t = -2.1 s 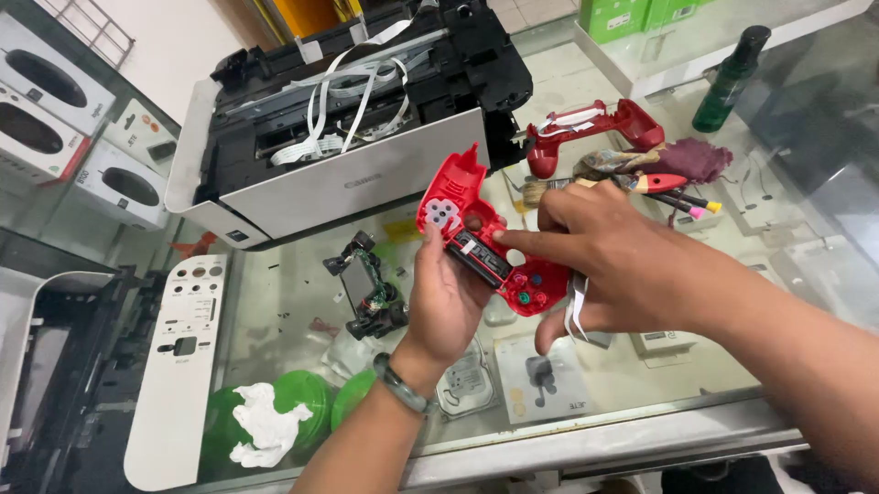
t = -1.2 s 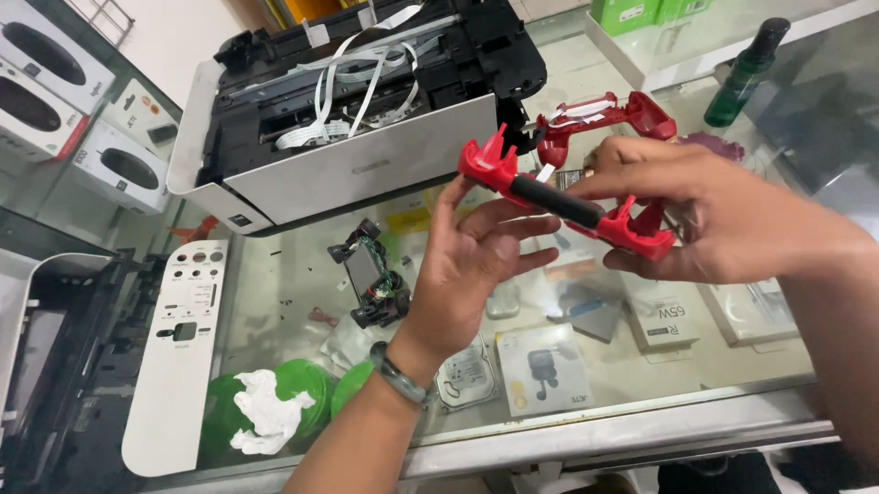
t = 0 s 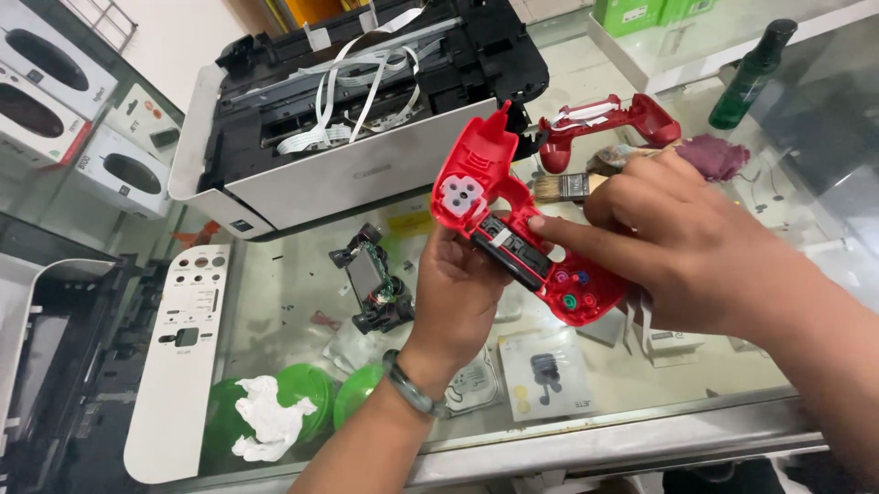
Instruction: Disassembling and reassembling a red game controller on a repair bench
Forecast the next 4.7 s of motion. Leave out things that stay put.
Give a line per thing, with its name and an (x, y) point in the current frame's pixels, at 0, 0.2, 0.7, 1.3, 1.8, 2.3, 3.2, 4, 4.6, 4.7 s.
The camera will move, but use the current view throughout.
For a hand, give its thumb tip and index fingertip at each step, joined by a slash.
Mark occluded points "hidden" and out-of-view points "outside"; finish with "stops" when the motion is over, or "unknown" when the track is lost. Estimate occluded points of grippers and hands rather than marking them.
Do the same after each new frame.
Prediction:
red controller front shell: (519, 240) (519, 242) (518, 243) (518, 241) (518, 241) (519, 242) (569, 229) (579, 218) (527, 246) (525, 247)
curved metal tweezers: (639, 318) (634, 321) (631, 322) (630, 321) (631, 323) (634, 324) (715, 270) (742, 275) (648, 332) (647, 336)
left hand: (521, 256)/(494, 214) (522, 258)/(505, 211) (521, 259)/(510, 209) (519, 251)/(504, 205) (510, 250)/(496, 206) (523, 258)/(505, 221) (538, 254)/(515, 217) (543, 252)/(504, 219) (531, 252)/(523, 216) (534, 251)/(530, 221)
right hand: (588, 243)/(543, 224) (590, 239)/(536, 221) (588, 239)/(547, 223) (595, 236)/(545, 217) (590, 243)/(542, 229) (593, 241)/(540, 225) (613, 275)/(568, 226) (605, 280)/(582, 238) (595, 255)/(558, 219) (594, 260)/(558, 223)

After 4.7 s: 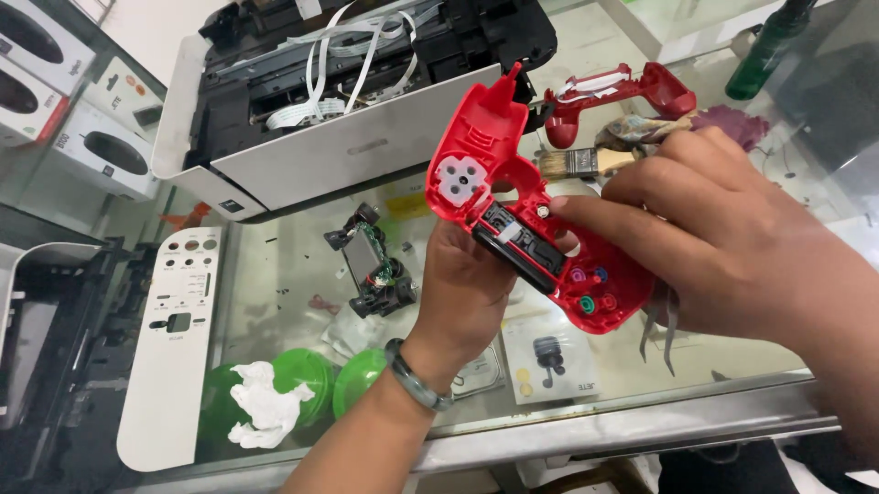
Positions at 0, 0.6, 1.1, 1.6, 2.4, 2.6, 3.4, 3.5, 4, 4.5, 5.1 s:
red controller front shell: (530, 228) (527, 224) (528, 206) (532, 205) (544, 211) (546, 211) (548, 214) (545, 214) (532, 208) (566, 199) (597, 194)
curved metal tweezers: (662, 322) (643, 315) (621, 297) (696, 237) (643, 279) (648, 280) (684, 262) (662, 269) (670, 287) (709, 267) (766, 226)
left hand: (540, 232)/(535, 201) (510, 236)/(512, 187) (501, 226)/(509, 174) (503, 215)/(514, 170) (520, 226)/(524, 179) (522, 228)/(528, 181) (524, 232)/(533, 181) (520, 230)/(530, 178) (505, 223)/(518, 171) (513, 231)/(528, 182) (548, 247)/(547, 213)
right hand: (604, 241)/(566, 201) (604, 219)/(568, 201) (608, 206)/(556, 184) (603, 184)/(586, 161) (589, 209)/(567, 199) (596, 204)/(569, 200) (622, 178)/(588, 183) (597, 210)/(570, 196) (616, 360)/(556, 194) (618, 266)/(576, 187) (651, 270)/(595, 204)

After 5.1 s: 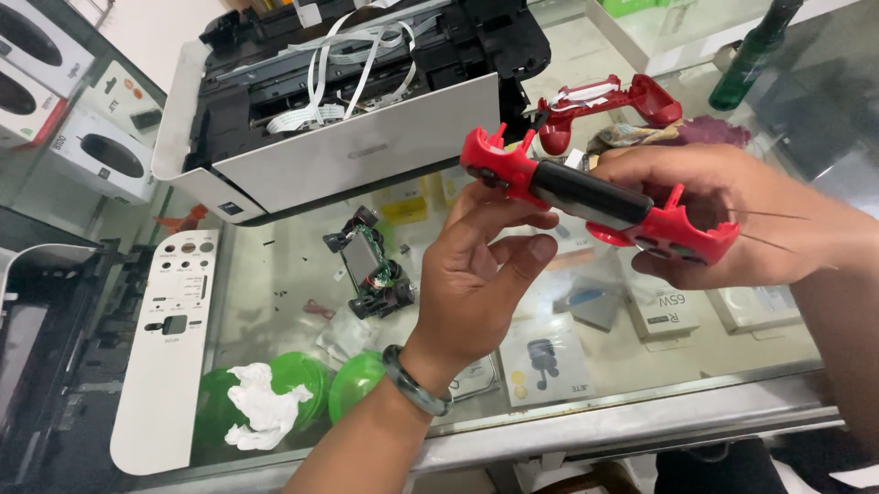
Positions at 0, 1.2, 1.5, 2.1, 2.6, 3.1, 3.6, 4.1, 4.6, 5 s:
red controller front shell: (593, 195) (520, 254) (526, 232) (500, 255) (475, 242) (403, 178) (435, 176) (469, 187) (506, 218) (526, 232)
curved metal tweezers: (753, 225) (681, 312) (678, 291) (580, 295) (719, 139) (531, 259) (532, 241) (533, 220) hidden hidden
grey rubber button pad: hidden hidden hidden hidden (467, 278) (467, 278) (467, 278) (532, 231) (642, 153) (650, 120)
left hand: (547, 246)/(546, 213) (511, 230)/(508, 224) (513, 233)/(500, 204) (429, 171)/(490, 182) (409, 167)/(452, 182) (311, 145)/(355, 138) (330, 159)/(372, 141) (369, 174)/(403, 154) (446, 210)/(446, 180) (480, 239)/(467, 190)
right hand: (645, 268)/(591, 205) (590, 265)/(539, 235) (579, 272)/(542, 214) (577, 258)/(511, 245) (656, 130)/(601, 107) (558, 250)/(542, 236) (485, 272)/(479, 262) (494, 297)/(486, 305) (675, 134)/(672, 127) (668, 111)/(687, 101)

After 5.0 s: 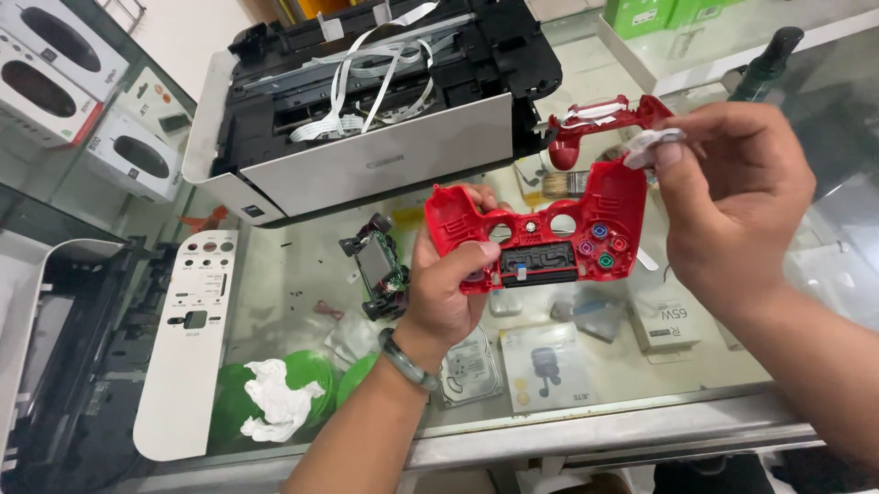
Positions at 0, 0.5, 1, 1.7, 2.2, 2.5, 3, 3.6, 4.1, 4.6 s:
red controller front shell: (533, 246) (538, 249) (502, 231) (504, 230) (501, 227) (500, 226) (496, 227) (492, 227) (498, 230) (500, 234)
grey rubber button pad: (651, 147) (649, 162) (564, 219) (566, 217) (562, 214) (558, 213) (549, 215) (547, 213) (554, 225) (555, 229)
left hand: (490, 251)/(479, 204) (491, 250)/(486, 208) (451, 246)/(445, 194) (456, 250)/(446, 196) (451, 249)/(442, 198) (451, 247)/(442, 197) (448, 244)/(438, 195) (436, 244)/(429, 194) (442, 238)/(441, 192) (444, 238)/(444, 198)
right hand: (669, 139)/(686, 130) (666, 156)/(680, 147) (593, 220)/(581, 221) (584, 228)/(569, 211) (582, 242)/(563, 220) (562, 266)/(563, 224) (557, 267)/(550, 211) (564, 228)/(553, 217) (553, 259)/(571, 228) (551, 272)/(567, 242)

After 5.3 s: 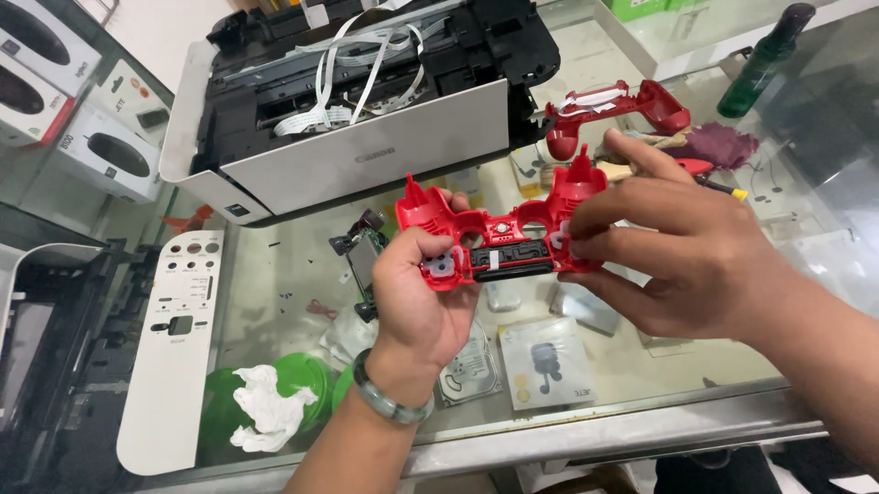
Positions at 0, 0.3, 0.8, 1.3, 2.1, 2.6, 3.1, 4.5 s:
red controller front shell: (504, 243) (504, 243) (502, 243) (496, 240) (476, 224) (513, 241) (517, 248) (514, 249)
grey rubber button pad: (562, 237) (561, 237) (559, 235) (554, 233) (544, 200) (569, 224) (574, 232) (567, 245)
left hand: (445, 241)/(446, 200) (444, 240)/(443, 202) (440, 240)/(443, 202) (431, 239)/(431, 199) (414, 235)/(405, 194) (455, 245)/(453, 213) (463, 248)/(462, 219) (457, 242)/(455, 219)
right hand: (561, 275)/(586, 263) (561, 279)/(585, 268) (559, 277)/(595, 262) (552, 275)/(564, 258) (658, 159)/(638, 141) (580, 211)/(565, 211) (586, 225)/(560, 204) (553, 229)/(548, 222)

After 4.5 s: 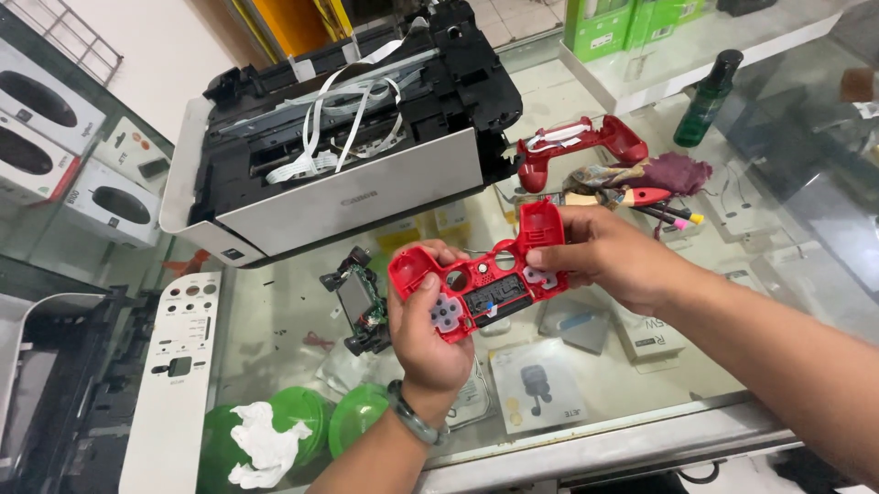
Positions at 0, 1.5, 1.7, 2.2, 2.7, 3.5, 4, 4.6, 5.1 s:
red controller front shell: (489, 281) (488, 282) (486, 277) (480, 271) (480, 274) (462, 265) (466, 269) stops
grey rubber button pad: (540, 274) (545, 285) (542, 280) (536, 263) (535, 273) (517, 256) (522, 263) stops
left hand: (434, 279)/(433, 257) (428, 260)/(436, 245) (427, 255)/(436, 240) (416, 252)/(425, 233) (412, 255)/(424, 234) (396, 240)/(411, 228) stops
right hand: (525, 261)/(522, 254) (524, 284)/(519, 267) (526, 278)/(520, 262) (538, 256)/(532, 252) (547, 274)/(532, 259) (526, 283)/(524, 267) (536, 287)/(526, 274) (535, 292)/(520, 272) (531, 293)/(518, 282)

